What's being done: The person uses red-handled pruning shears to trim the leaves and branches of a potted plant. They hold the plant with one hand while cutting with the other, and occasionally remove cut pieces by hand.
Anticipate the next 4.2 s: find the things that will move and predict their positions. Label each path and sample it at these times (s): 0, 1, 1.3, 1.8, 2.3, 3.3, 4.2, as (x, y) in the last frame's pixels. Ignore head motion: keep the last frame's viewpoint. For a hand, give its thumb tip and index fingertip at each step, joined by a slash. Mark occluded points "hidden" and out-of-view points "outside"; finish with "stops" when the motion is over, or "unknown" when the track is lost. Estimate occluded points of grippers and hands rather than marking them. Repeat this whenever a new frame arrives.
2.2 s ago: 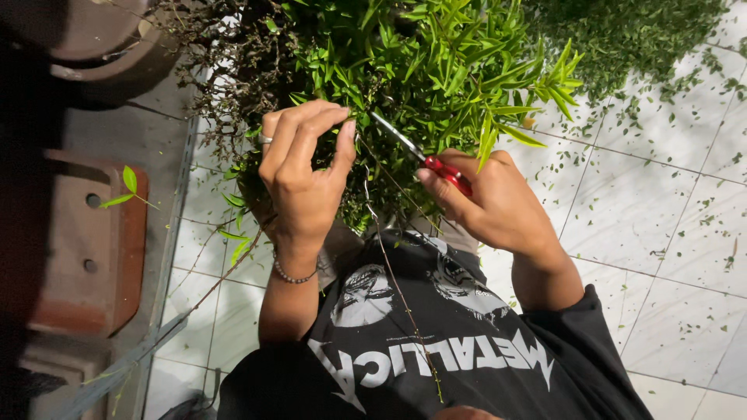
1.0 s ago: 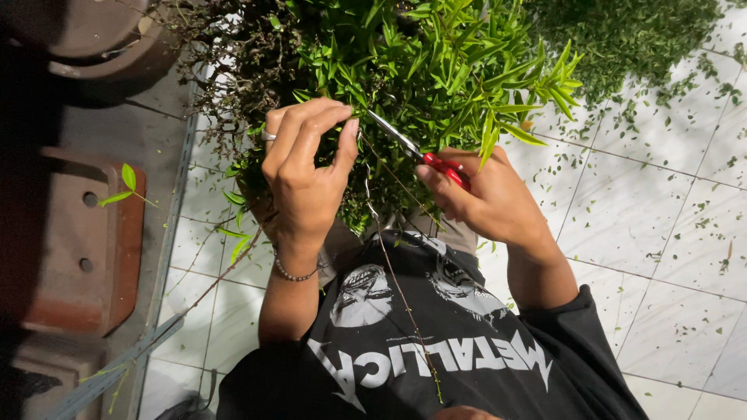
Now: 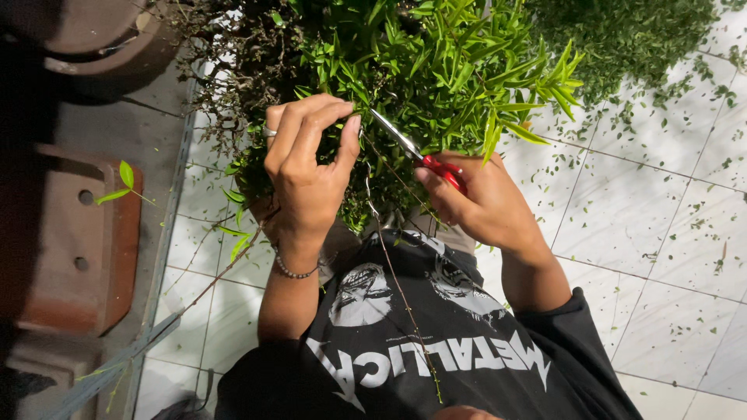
right hand: (422, 178)/(425, 198) (413, 186)/(415, 187) (410, 183)/(411, 191) (413, 182)/(414, 190) (411, 189)/(415, 193) (405, 172)/(412, 206) (406, 161)/(431, 217)

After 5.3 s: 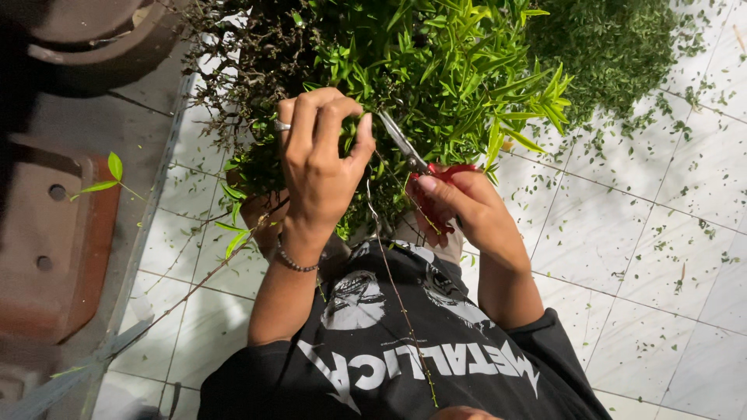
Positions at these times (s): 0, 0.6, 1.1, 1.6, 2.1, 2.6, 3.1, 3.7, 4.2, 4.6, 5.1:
red-handled pruning shears: (423, 170) (411, 176) (454, 182) (421, 173) (459, 171) (456, 177) (418, 180) (419, 176) (411, 170) stops
left hand: (363, 112)/(359, 106) (343, 121)/(382, 102) (364, 128)/(358, 134) (359, 123)/(365, 106) (375, 114)/(374, 100) (374, 108)/(378, 107) (356, 120)/(355, 120) (354, 122)/(354, 120) (353, 122)/(353, 122) (345, 167)/(347, 164) (369, 141)/(365, 126)
right hand: (425, 181)/(430, 216) (400, 193)/(406, 214) (458, 198)/(438, 211) (432, 176)/(419, 215) (465, 180)/(430, 191) (463, 190)/(429, 189) (425, 185)/(403, 217) (406, 184)/(406, 212) (413, 169)/(408, 215) (416, 175)/(400, 210) (416, 180)/(384, 193)

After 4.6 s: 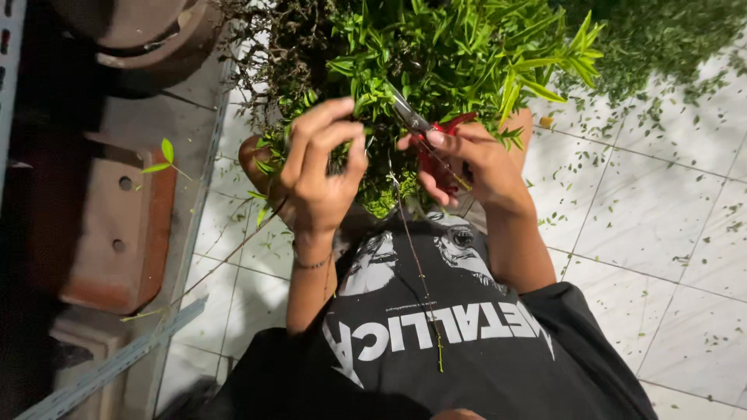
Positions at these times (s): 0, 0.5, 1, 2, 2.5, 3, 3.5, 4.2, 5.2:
left hand: (361, 126)/(363, 123) (387, 105)/(381, 88) (368, 106)/(377, 96) (364, 104)/(373, 95) (368, 102)/(374, 93) (370, 104)/(381, 84) (363, 104)/(372, 91) (364, 102)/(373, 90) (366, 99)/(369, 76)
right hand: (431, 131)/(417, 170) (432, 138)/(402, 155) (432, 137)/(407, 155) (437, 137)/(412, 161) (437, 123)/(433, 178) (437, 133)/(428, 179) (437, 123)/(433, 181) (435, 123)/(436, 176) (439, 126)/(427, 166)

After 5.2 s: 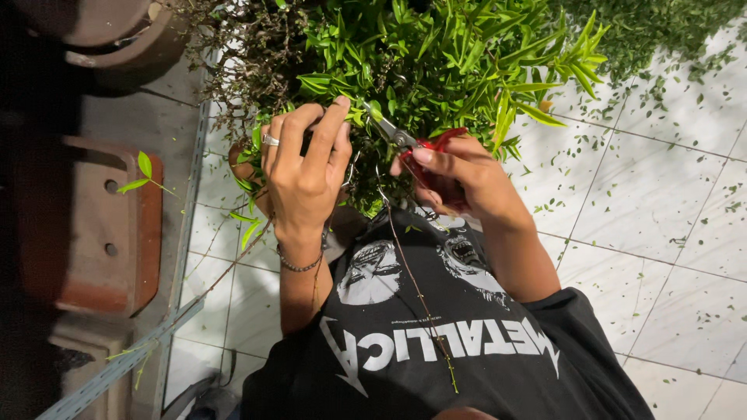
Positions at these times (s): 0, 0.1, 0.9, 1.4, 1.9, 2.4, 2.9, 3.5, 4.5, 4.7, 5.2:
red-handled pruning shears: (413, 145) (428, 152) (434, 134) (425, 127) (430, 128) (427, 124) (424, 120) (438, 128) (427, 153) (420, 150) (419, 148)
left hand: (344, 122)/(346, 98) (343, 121)/(348, 96) (337, 134)/(363, 122) stops
right hand: (423, 154)/(413, 192) (434, 163)/(419, 194) (440, 139)/(453, 109) (432, 144)/(442, 106) (439, 150)/(446, 108) (444, 151)/(438, 100) (437, 138)/(439, 105) (449, 144)/(447, 98) (440, 173)/(443, 127) (432, 170)/(433, 122) (430, 170)/(435, 120)

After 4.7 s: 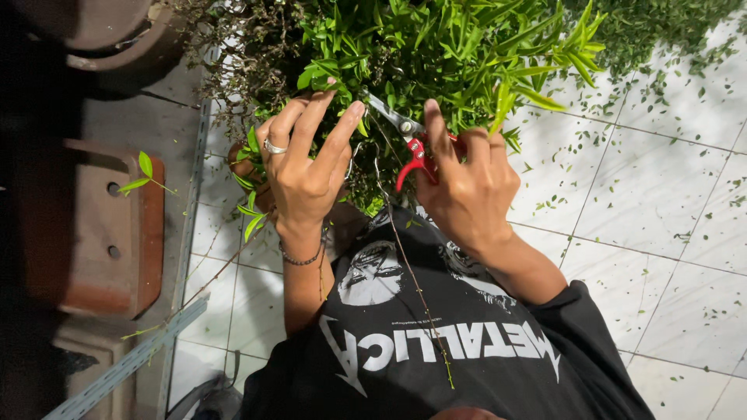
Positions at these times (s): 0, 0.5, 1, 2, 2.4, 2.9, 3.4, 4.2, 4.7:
right hand: (430, 159)/(430, 108) (429, 159)/(432, 107) (426, 167)/(432, 110) (422, 163)/(430, 101) (416, 163)/(421, 101) (411, 163)/(421, 105) (410, 155)/(418, 106) (424, 165)/(428, 116) (424, 166)/(429, 111)

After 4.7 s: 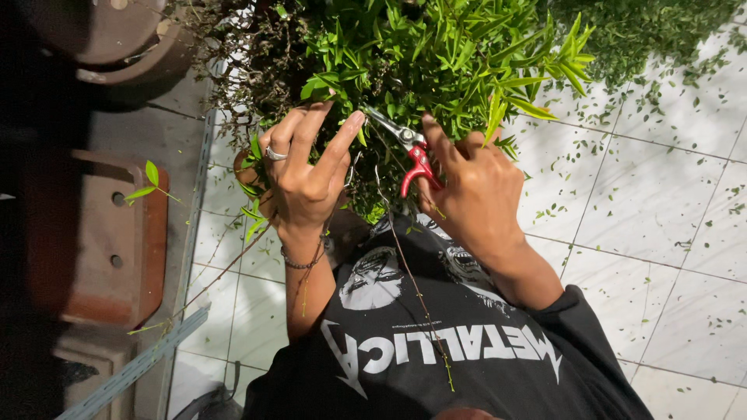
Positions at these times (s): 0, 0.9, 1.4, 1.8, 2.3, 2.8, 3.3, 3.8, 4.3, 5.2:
red-handled pruning shears: (417, 145) (410, 148) (410, 145) (442, 172) (541, 218) (541, 213) (540, 231) (413, 245) (399, 187) (406, 190)
left hand: (340, 131)/(363, 114) (341, 133)/(363, 118) (342, 133)/(364, 117) (351, 135)/(363, 112) (357, 100)/(346, 90) (344, 88)/(333, 94) (287, 178)/(283, 185) (329, 189)/(329, 188) (355, 129)/(349, 131) (368, 143)/(356, 140)
right hand: (423, 174)/(427, 121) (411, 166)/(422, 126) (411, 165)/(421, 130) (434, 184)/(440, 143) (521, 226)/(521, 195) (519, 219)/(529, 195) (525, 248)/(498, 226) (419, 259)/(403, 272) (406, 187)/(382, 227) (406, 193)/(397, 238)

